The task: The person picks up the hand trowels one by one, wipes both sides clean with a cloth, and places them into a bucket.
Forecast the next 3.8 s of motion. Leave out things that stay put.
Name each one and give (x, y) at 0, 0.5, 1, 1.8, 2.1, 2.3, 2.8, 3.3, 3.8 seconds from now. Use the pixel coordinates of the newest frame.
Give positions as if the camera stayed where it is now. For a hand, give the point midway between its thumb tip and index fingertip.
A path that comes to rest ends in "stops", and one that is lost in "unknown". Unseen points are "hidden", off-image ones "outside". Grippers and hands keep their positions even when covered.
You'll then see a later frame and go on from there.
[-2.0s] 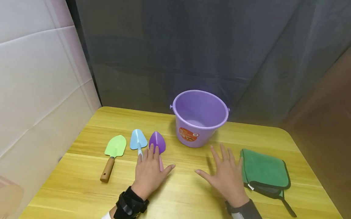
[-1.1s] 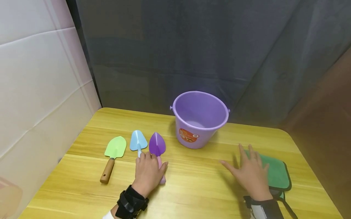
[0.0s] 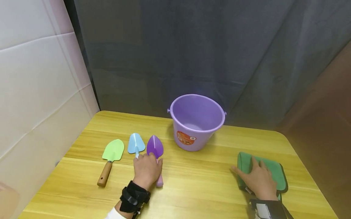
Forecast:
purple trowel with pink handle: (156, 156) (156, 156) (157, 156) (160, 156) (160, 152) (162, 152) (163, 151) (157, 148) (160, 150)
green cloth with dark trim: (263, 174) (263, 174) (263, 174) (263, 172) (260, 168) (255, 167) (250, 171) (241, 169) (235, 166)
left hand: (161, 160) (161, 160) (161, 163) (163, 164) (163, 158) (166, 161) (167, 156) (165, 154) (168, 156)
right hand: (248, 161) (249, 162) (252, 164) (259, 165) (262, 165) (263, 166) (261, 164) (254, 158) (243, 156)

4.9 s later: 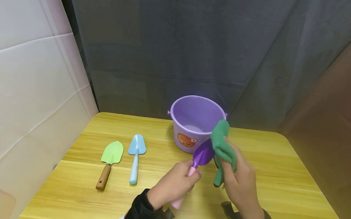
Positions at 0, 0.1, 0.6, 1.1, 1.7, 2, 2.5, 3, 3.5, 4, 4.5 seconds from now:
purple trowel with pink handle: (194, 167) (194, 167) (195, 172) (194, 169) (193, 169) (193, 167) (192, 169) (199, 174) (196, 172) (195, 175) (198, 171)
green cloth with dark trim: (222, 149) (219, 148) (211, 147) (199, 160) (198, 163) (199, 159) (206, 150) (219, 145) (212, 145) (206, 152) (201, 167)
left hand: (205, 175) (206, 178) (201, 184) (199, 177) (198, 178) (200, 174) (199, 177) (205, 185) (203, 184) (204, 185) (208, 179)
right hand: (227, 148) (223, 148) (207, 157) (198, 167) (199, 168) (198, 164) (207, 157) (224, 147) (213, 154) (204, 162) (204, 176)

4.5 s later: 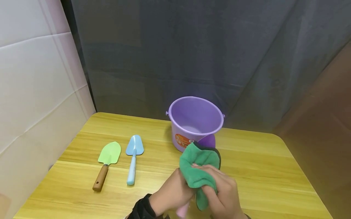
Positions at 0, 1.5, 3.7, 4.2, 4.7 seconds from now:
green cloth with dark trim: (200, 167) (228, 163) hidden hidden (212, 158)
left hand: (206, 179) (205, 188) (198, 186) stops
right hand: (202, 176) (239, 153) unknown

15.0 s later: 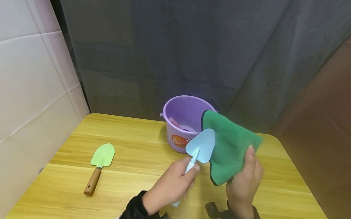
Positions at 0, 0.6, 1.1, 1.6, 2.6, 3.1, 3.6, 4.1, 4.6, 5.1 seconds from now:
green cloth with dark trim: (229, 145) (213, 139) (210, 134) (206, 139) (196, 150) (201, 147) (208, 142) (216, 143) (217, 149) (215, 141)
light blue trowel: (192, 162) (194, 162) (193, 162) (191, 163) hidden hidden (190, 161) (197, 168) (200, 172) (196, 169)
left hand: (202, 171) (205, 173) (201, 172) (198, 170) (197, 173) (197, 172) (198, 170) (203, 177) (206, 180) (202, 177)
right hand: (248, 145) (220, 147) (204, 148) (199, 152) (188, 163) (195, 158) (201, 155) (224, 145) (227, 144) (213, 150)

